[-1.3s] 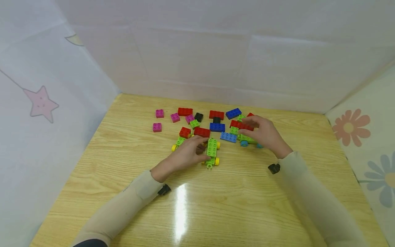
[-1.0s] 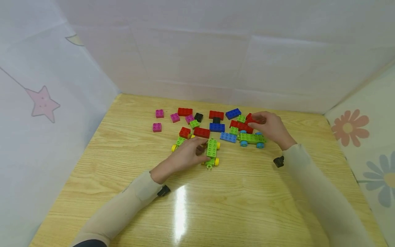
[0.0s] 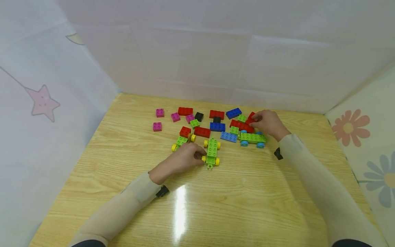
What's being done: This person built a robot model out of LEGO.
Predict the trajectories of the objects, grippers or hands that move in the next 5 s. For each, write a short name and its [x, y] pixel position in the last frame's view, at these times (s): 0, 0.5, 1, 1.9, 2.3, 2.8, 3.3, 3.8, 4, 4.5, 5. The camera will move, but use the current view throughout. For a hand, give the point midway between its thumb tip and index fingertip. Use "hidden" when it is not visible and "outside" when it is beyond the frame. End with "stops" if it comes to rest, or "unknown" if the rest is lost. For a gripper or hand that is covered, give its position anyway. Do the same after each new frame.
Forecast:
small square red LEGO brick: [250, 120] [249, 122] [250, 122] [229, 130] [220, 137] [215, 139] stops
right hand: [246, 122] [244, 123] [246, 123] [224, 132] [215, 138] [211, 140] stops

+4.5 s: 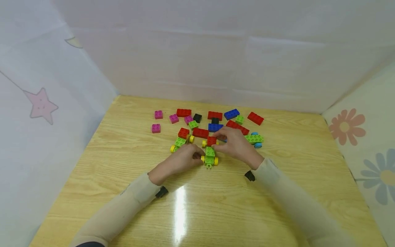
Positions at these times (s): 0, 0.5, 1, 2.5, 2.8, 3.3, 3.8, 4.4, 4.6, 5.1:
green LEGO car base with yellow wheels: [210, 154] [210, 153] [205, 151] [192, 150] stops
green LEGO car with yellow wheels and red brick: [181, 141] [181, 141] [180, 139] [174, 133] [172, 139] stops
small square red LEGO brick: [212, 141] [211, 141] [207, 139] [192, 138] stops
left hand: [199, 159] [199, 159] [193, 157] [180, 146] [182, 137] [188, 131] [188, 132] [189, 133] stops
right hand: [207, 142] [207, 143] [203, 141] [199, 134] [215, 132] [227, 133] [227, 139] stops

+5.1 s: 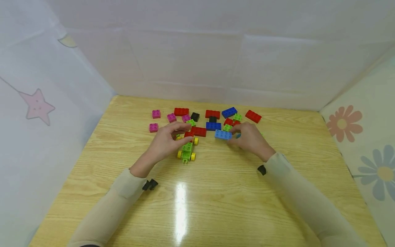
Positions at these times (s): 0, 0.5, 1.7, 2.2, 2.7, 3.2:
light blue LEGO plate: [223, 135] [210, 138] [203, 141] stops
left hand: [187, 134] [195, 138] [197, 143] stops
right hand: [224, 138] [212, 140] [229, 123] [237, 125] stops

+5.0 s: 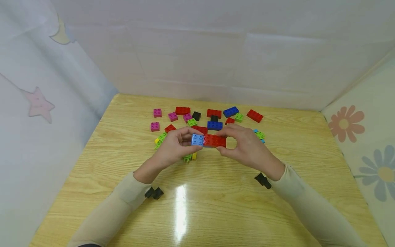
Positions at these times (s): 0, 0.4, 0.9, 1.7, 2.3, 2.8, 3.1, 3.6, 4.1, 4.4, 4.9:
light blue LEGO plate: [199, 140] [200, 140] [204, 139] [205, 141] [206, 142] [207, 145] [216, 150] [230, 158] stops
long red LEGO brick: [215, 141] [215, 141] [220, 141] [221, 145] [221, 146] [222, 146] [231, 150] [244, 158] stops
left hand: [197, 143] [198, 142] [205, 139] [208, 138] [209, 140] [209, 143] [210, 144] [206, 138] [203, 135] [201, 133] [198, 130]
right hand: [212, 143] [213, 145] [215, 144] [211, 142] [212, 145] [213, 148] [222, 152] [234, 159] [233, 160] [229, 153] [207, 131]

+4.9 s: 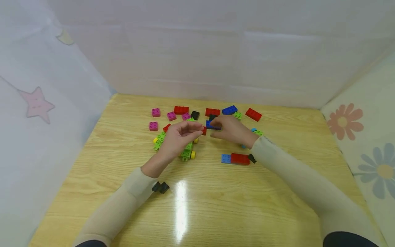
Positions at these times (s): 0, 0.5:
right hand: [206, 130] [196, 129]

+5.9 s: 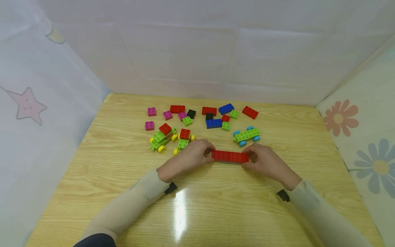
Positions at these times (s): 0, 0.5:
light blue LEGO plate: [230, 163] [206, 143]
long red LEGO brick: [239, 158] [217, 140]
long red LEGO brick: [221, 156] [197, 136]
left hand: [210, 155] [183, 135]
right hand: [237, 160] [216, 142]

